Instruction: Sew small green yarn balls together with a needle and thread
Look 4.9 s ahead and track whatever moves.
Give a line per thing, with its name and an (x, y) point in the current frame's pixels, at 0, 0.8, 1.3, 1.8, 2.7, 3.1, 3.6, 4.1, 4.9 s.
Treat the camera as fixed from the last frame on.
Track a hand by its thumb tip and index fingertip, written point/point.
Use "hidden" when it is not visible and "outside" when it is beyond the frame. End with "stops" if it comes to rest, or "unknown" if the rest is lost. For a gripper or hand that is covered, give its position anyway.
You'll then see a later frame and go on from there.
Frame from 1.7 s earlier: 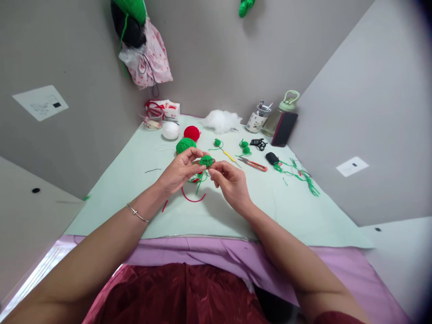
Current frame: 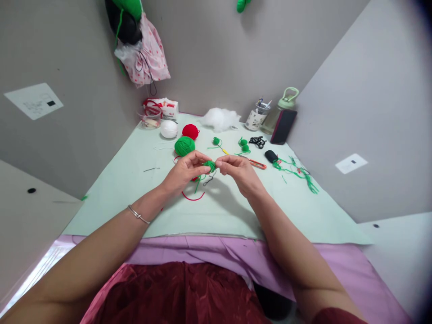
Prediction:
small green crocheted ball: (210, 167) (211, 178) (211, 173) (208, 165) (207, 165) (207, 165) (208, 168) (211, 169) (212, 170)
sewing needle with dark thread: (216, 163) (264, 138) (280, 127) (218, 162) stops
left hand: (213, 169)/(210, 163) (214, 175)/(214, 176) (212, 170)/(218, 171) (210, 164)/(213, 162) (210, 170)/(210, 162) (209, 170)/(210, 162) (211, 171)/(213, 164) (213, 172)/(213, 165) (207, 164)/(208, 159)
right hand: (215, 165)/(216, 167) (265, 136)/(265, 146) (274, 134)/(273, 137) (225, 164)/(220, 165) (224, 167)/(218, 171) (224, 167)/(219, 171) (223, 168)/(218, 173) (217, 167)/(218, 169) (218, 165)/(217, 169)

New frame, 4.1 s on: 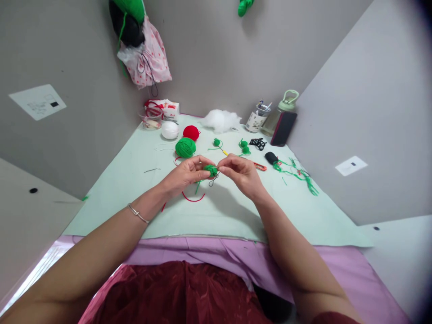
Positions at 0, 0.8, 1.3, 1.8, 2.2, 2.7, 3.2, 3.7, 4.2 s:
left hand: (213, 173)/(214, 167) (208, 166)/(209, 160) (217, 176)/(213, 168) (217, 181)/(214, 170) (217, 182)/(214, 172) (216, 178)/(212, 169) stops
right hand: (217, 168)/(218, 171) (219, 167)/(218, 170) (219, 165)/(217, 167) (225, 170)/(217, 170) (229, 171)/(218, 171) (223, 170)/(216, 168) stops

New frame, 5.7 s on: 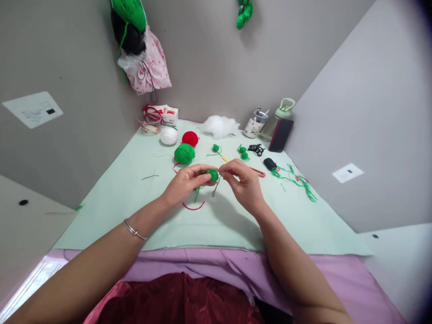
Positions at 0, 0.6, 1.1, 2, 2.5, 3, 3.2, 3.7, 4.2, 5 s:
small green crocheted ball: (213, 176) (208, 176) (201, 171) (218, 172) (216, 181) (218, 179) (217, 173) (210, 170) (203, 167) (204, 164)
sewing needle with dark thread: (219, 172) (212, 176) hidden hidden hidden hidden hidden (216, 173) (289, 157) (216, 170)
left hand: (214, 176)/(218, 170) (217, 181)/(208, 178) (206, 175)/(197, 170) (211, 175)/(205, 174) (193, 153)/(183, 163) (214, 179)/(216, 175) (215, 184)/(215, 168) (210, 178)/(210, 166) (202, 174)/(203, 165) (205, 167)/(202, 160)
right hand: (224, 172)/(219, 175) (219, 178)/(212, 182) (244, 211)/(243, 219) (220, 169)/(227, 184) (217, 174)/(215, 190) (220, 171)/(216, 188) (220, 168)/(223, 186) (218, 170)/(217, 185) (272, 167)/(265, 166) (216, 177)/(213, 179)

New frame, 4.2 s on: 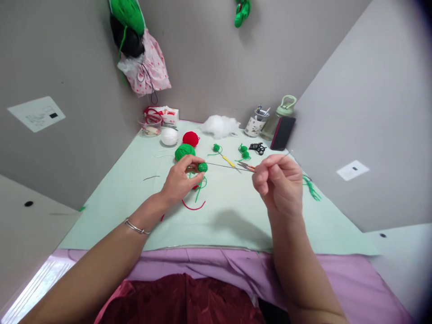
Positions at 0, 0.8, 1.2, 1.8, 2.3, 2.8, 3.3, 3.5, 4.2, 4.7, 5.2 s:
small green crocheted ball: (203, 167) (204, 164) (205, 165) (206, 166) (208, 169) (208, 169) (207, 169) (208, 170) (210, 175) (216, 188) (222, 198)
sewing needle with dark thread: (288, 155) (215, 169) (211, 175) (209, 176) (211, 176) (211, 175) (210, 176) (210, 176) (216, 171) (237, 167) (255, 155)
left hand: (202, 174)/(203, 165) (204, 167)/(201, 160) (206, 168)/(202, 161) (207, 170)/(202, 164) (210, 172)/(202, 168) (210, 172)/(201, 169) (210, 171)/(202, 169) (211, 173)/(202, 170) (213, 180)/(211, 171) (220, 193)/(219, 186) (224, 204)/(225, 196)
right hand: (270, 165)/(264, 164) (215, 177)/(213, 178) (211, 180)/(210, 185) (211, 180)/(208, 184) (213, 178)/(210, 182) (212, 178)/(209, 181) (212, 179)/(209, 180) (211, 177)/(211, 182) (216, 173)/(216, 175) (239, 158)/(238, 166) (253, 151)/(254, 159)

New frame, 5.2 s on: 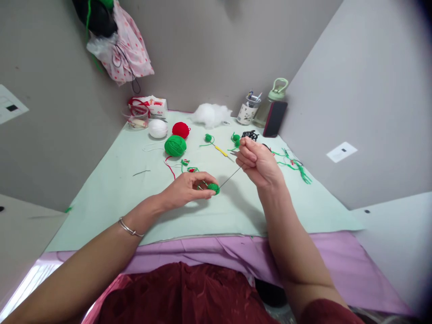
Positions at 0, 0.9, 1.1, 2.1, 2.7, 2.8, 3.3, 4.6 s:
small green crocheted ball: (213, 188) (197, 159) (196, 159) (199, 161) (199, 165) (200, 165) (207, 175) (200, 165)
sewing needle with dark thread: (244, 141) (220, 154) (206, 163) (204, 164) (203, 163) (202, 160) (223, 154) (213, 161)
left hand: (216, 193)/(217, 186) (199, 163)/(198, 155) (198, 162)/(197, 154) (199, 164)/(198, 157) (204, 169)/(202, 160) (205, 171)/(203, 161) (210, 179)/(209, 172) (203, 169)/(203, 160)
right hand: (243, 138)/(244, 145) (221, 156)/(222, 160) (209, 166)/(208, 169) (205, 168)/(204, 171) (206, 165)/(210, 165) (207, 164)/(209, 166) (222, 153)/(224, 157) (217, 161)/(217, 163)

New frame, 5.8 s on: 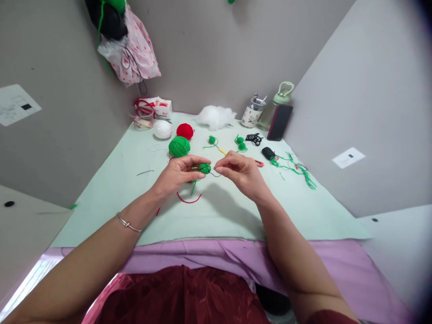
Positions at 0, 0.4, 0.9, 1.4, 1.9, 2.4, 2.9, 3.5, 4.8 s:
small green crocheted ball: (205, 168) (205, 167) (207, 170) (205, 168) (203, 163) (207, 171) (213, 176) (201, 162) (203, 170)
sewing needle with dark thread: (213, 168) (212, 167) (215, 171) (212, 167) (213, 163) (211, 167) (236, 146) (209, 165) (208, 171)
left hand: (208, 176)/(209, 164) (208, 174)/(210, 161) (210, 177)/(214, 164) (209, 176)/(211, 162) (207, 168)/(205, 161) (213, 177)/(210, 168) (214, 179)/(213, 173) (203, 166)/(203, 157) (211, 176)/(207, 166)
right hand: (216, 168)/(215, 171) (216, 168)/(214, 169) (216, 170)/(214, 172) (211, 169)/(214, 172) (210, 170)/(210, 164) (211, 169)/(212, 173) (235, 147)/(236, 152) (217, 167)/(212, 169) (206, 172)/(212, 173)

